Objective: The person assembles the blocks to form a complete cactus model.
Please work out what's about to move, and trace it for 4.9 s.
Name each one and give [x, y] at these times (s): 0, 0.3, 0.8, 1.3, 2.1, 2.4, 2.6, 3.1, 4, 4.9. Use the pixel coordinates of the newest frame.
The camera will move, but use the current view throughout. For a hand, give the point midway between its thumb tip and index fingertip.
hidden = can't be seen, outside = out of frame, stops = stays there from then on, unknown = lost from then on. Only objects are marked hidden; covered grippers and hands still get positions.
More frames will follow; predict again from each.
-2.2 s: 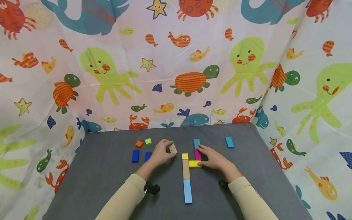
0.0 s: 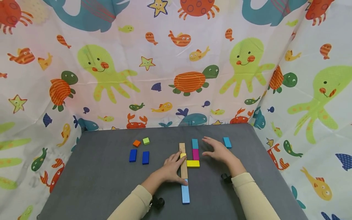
teal rectangular block: [227, 142] [227, 142] [226, 142] [210, 135] [184, 135] [182, 137] stops
lime green cube: [146, 141] [146, 141] [146, 141] [146, 141] [146, 141] [146, 141] [146, 141] [146, 141] [146, 141] [154, 138]
right hand: [203, 146] [216, 140] [224, 140] [210, 134] [184, 134] [181, 136] [181, 137] [185, 134] [195, 152] unknown

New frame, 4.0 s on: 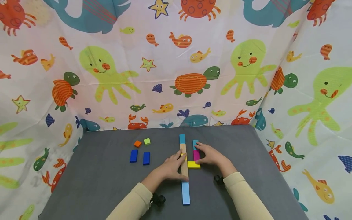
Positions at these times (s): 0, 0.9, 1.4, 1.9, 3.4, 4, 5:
lime green cube: [147, 141] [154, 139] [177, 130] [182, 130] stops
dark blue rectangular block: [146, 158] [146, 158] [146, 158] [146, 158] [146, 158] hidden [174, 154]
left hand: [189, 163] [158, 138] [179, 130] [182, 129] [177, 134] [154, 149] [175, 153]

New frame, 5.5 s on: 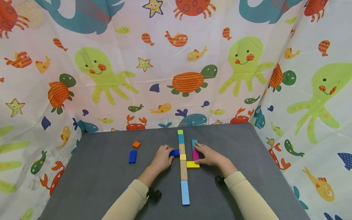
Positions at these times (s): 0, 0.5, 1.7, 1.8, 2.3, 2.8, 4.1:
dark blue rectangular block: [133, 156] [133, 156] [134, 158] [136, 158] [165, 144] [168, 147] [169, 147]
orange cube: [136, 145] [136, 145] [136, 145] [136, 145] [136, 145] [136, 145] [157, 137]
left hand: [176, 152] [176, 152] [135, 158] [139, 157] [166, 145] [169, 146] [159, 137]

